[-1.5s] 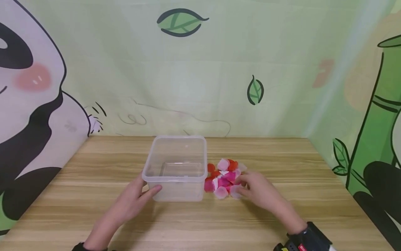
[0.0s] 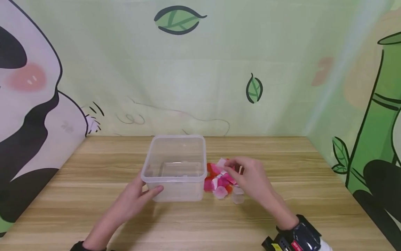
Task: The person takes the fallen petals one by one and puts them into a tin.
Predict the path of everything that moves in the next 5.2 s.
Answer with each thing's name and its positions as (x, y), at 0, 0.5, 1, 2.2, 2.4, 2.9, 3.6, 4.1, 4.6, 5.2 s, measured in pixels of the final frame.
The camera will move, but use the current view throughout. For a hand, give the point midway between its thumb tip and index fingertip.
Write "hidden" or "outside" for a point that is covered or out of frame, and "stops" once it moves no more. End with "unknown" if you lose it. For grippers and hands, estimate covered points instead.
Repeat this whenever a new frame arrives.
translucent pale pink petal: (218, 168) (213, 168) (210, 163) hidden hidden hidden hidden hidden hidden hidden
small white petal: (245, 177) (245, 177) (245, 177) (245, 177) (245, 177) (245, 177) (245, 177) (244, 176) (244, 174) (238, 170)
right hand: (220, 165) (213, 166) (211, 161) (206, 162) (211, 163) (226, 171) (239, 174) (241, 173) (242, 172) (236, 167)

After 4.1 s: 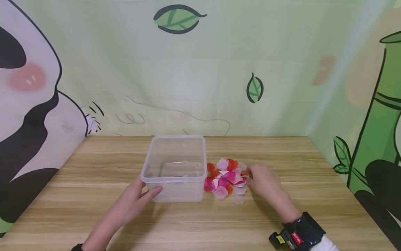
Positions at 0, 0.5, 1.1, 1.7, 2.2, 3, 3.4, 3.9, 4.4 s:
small white petal: (245, 176) (245, 175) (239, 170) (216, 163) (201, 166) (187, 192) stops
right hand: (241, 173) (243, 172) (237, 168) (217, 161) (204, 163) (210, 168) (214, 178) (215, 179) (217, 180)

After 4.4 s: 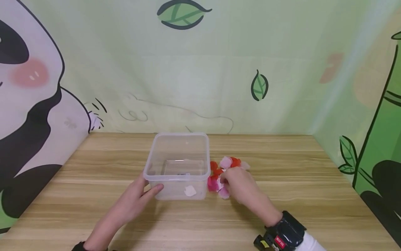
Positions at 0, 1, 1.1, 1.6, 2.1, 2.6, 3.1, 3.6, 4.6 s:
white petal: (220, 183) (221, 163) (221, 162) (215, 156) (205, 163) (199, 189) stops
right hand: (220, 179) (221, 164) (220, 163) (216, 159) (208, 163) (214, 163) (231, 175) (238, 185) (237, 184)

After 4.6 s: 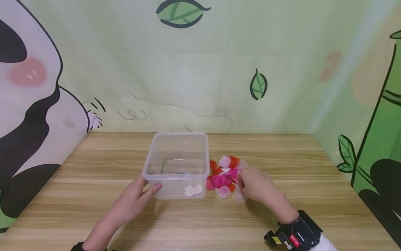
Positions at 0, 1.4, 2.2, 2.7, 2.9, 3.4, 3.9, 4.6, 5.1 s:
translucent pale petal: (239, 187) (209, 163) hidden hidden hidden hidden hidden hidden hidden
round light pink petal: (224, 192) (224, 192) (224, 192) (224, 192) (224, 192) (224, 192) (223, 192) (222, 187) (220, 168)
right hand: (236, 183) (210, 165) (204, 165) (214, 167) (218, 175) (222, 188) (222, 193) (222, 185) (219, 171)

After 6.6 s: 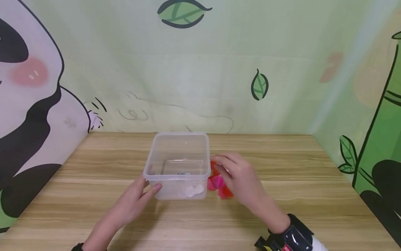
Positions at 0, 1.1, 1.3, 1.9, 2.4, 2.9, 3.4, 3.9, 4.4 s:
sheer pale pink petal: hidden (240, 197) (240, 196) (236, 186) (224, 165) (208, 163) (201, 167) (199, 189) hidden
right hand: (209, 161) (237, 189) (237, 188) (233, 179) (223, 164) (209, 160) (201, 162) (221, 160) (229, 174)

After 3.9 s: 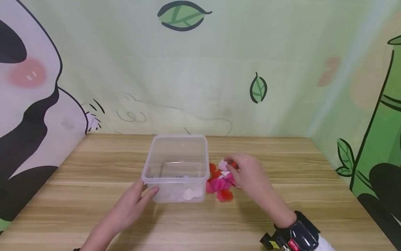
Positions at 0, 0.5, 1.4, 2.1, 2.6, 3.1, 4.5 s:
bright pink petal: hidden hidden hidden (236, 183) (234, 179) (226, 171) (198, 191)
right hand: (220, 162) (228, 177) (230, 183) (230, 184) (229, 175) (223, 167) (207, 165)

